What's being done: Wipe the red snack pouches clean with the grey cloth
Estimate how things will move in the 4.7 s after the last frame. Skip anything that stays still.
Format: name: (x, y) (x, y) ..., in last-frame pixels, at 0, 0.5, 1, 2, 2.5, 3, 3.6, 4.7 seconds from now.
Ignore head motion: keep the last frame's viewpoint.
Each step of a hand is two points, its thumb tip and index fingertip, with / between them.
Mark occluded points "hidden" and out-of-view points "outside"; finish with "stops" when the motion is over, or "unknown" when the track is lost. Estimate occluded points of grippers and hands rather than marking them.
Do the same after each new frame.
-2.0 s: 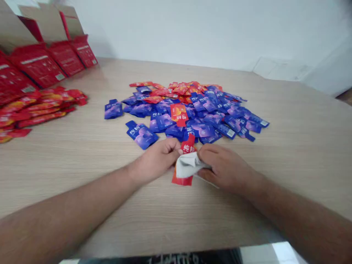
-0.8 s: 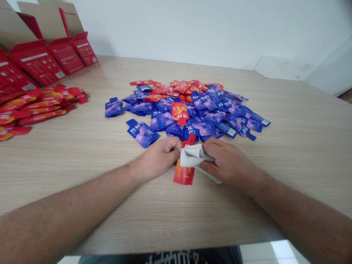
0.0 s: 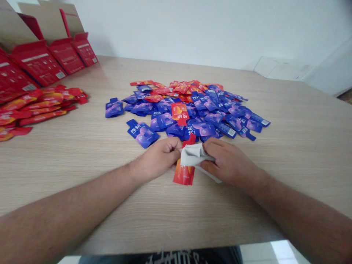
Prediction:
red snack pouch: (184, 169) (187, 162) (185, 164) (187, 155) (187, 155) (185, 173) (186, 161) (186, 157)
grey cloth: (194, 155) (200, 144) (196, 151) (186, 175) (187, 175) (193, 158) (198, 148) (187, 178)
right hand: (199, 160)/(204, 158) (201, 151)/(207, 151) (200, 158)/(204, 156) (195, 175)/(198, 173) (197, 173)/(199, 172) (198, 163)/(202, 161) (199, 155)/(205, 153) (196, 178)/(199, 176)

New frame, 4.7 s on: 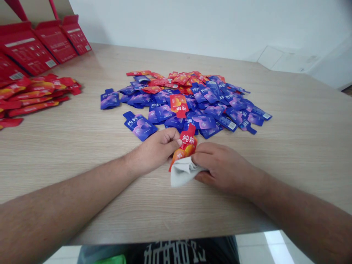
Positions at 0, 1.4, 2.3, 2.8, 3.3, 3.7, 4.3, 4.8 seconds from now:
red snack pouch: (184, 150) (188, 155) (186, 156) (189, 142) (186, 147) (186, 148) (186, 154) (184, 159)
grey cloth: (184, 171) (208, 152) (198, 139) (188, 158) (186, 166) (185, 167) (198, 138) (194, 145)
right hand: (194, 171)/(197, 170) (199, 145)/(195, 140) (201, 147)/(206, 145) (197, 161)/(201, 161) (196, 165)/(198, 163) (196, 166)/(199, 164) (201, 146)/(207, 145) (198, 152)/(204, 150)

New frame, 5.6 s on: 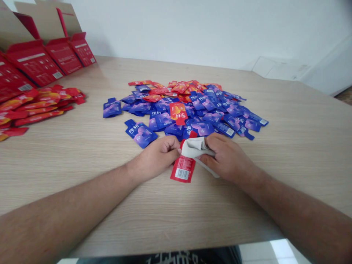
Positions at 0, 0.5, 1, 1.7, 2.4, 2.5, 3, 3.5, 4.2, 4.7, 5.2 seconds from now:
red snack pouch: (185, 163) (188, 147) (188, 151) (182, 174) (184, 164) (182, 174) (188, 148) (184, 164) (182, 174) (184, 164) (183, 169)
grey cloth: (196, 148) (190, 163) (188, 170) (191, 158) (196, 149) (191, 157) (189, 164) (196, 150) (192, 157) (196, 150) (193, 154)
right hand: (200, 155)/(205, 154) (197, 167)/(202, 165) (197, 171)/(200, 169) (198, 164)/(202, 162) (200, 156)/(204, 154) (198, 163)/(202, 161) (197, 166)/(201, 164) (199, 157)/(204, 154) (198, 162)/(202, 159) (199, 156)/(205, 155) (198, 161)/(202, 159)

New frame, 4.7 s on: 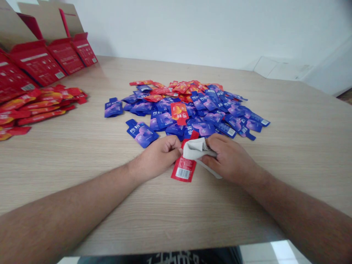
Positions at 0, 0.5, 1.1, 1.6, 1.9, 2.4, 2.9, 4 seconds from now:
red snack pouch: (185, 164) (184, 169) (189, 150) (183, 172) (188, 150) (184, 170) (183, 170) (186, 164)
grey cloth: (197, 150) (194, 154) (188, 168) (193, 155) (188, 169) (195, 154) (193, 155) (197, 149)
right hand: (200, 156)/(206, 155) (199, 161)/(203, 159) (197, 170)/(201, 167) (199, 163)/(203, 160) (198, 170)/(200, 168) (199, 162)/(202, 158) (199, 162)/(203, 160) (203, 154)/(205, 151)

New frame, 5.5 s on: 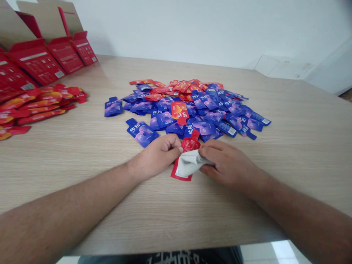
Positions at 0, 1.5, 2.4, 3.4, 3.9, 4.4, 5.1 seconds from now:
red snack pouch: (189, 147) (186, 153) (184, 170) (188, 161) (189, 147) (186, 154) (188, 146)
grey cloth: (190, 162) (185, 179) (195, 153) (202, 142) (191, 162) (185, 178) (190, 161)
right hand: (200, 165)/(199, 162) (198, 174)/(196, 172) (200, 162)/(201, 159) (202, 149)/(210, 150) (198, 168)/(201, 165) (197, 175)/(195, 172) (198, 167)/(199, 163)

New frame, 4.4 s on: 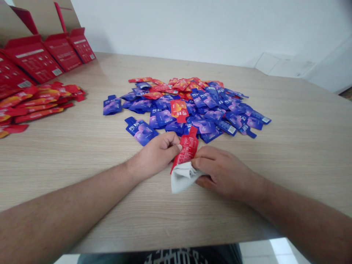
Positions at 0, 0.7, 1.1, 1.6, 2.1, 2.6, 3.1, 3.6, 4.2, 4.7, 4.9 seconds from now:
red snack pouch: (185, 153) (187, 144) (185, 162) (185, 170) (187, 163) (185, 166) (186, 151) (186, 150) (185, 156) (186, 166) (188, 151)
grey cloth: (184, 177) (189, 160) (197, 145) (194, 153) (204, 138) (195, 151) (186, 173) (187, 178) (198, 147) (195, 151) (185, 179)
left hand: (183, 147)/(179, 151) (182, 147)/(179, 151) (184, 153)/(180, 156) (185, 157)/(182, 159) (184, 156)/(181, 159) (185, 150)/(181, 153) (183, 146)/(180, 151) (183, 146)/(178, 148) (182, 145)/(177, 147) (184, 151)/(182, 154) (184, 147)/(180, 152)
right hand: (196, 173)/(194, 171) (197, 166)/(198, 162) (201, 154)/(206, 153) (200, 156)/(206, 154) (201, 146)/(212, 147) (200, 159)/(203, 157) (197, 171)/(198, 170) (199, 173)/(198, 172) (200, 156)/(206, 154) (201, 159)/(205, 157) (198, 175)/(197, 174)

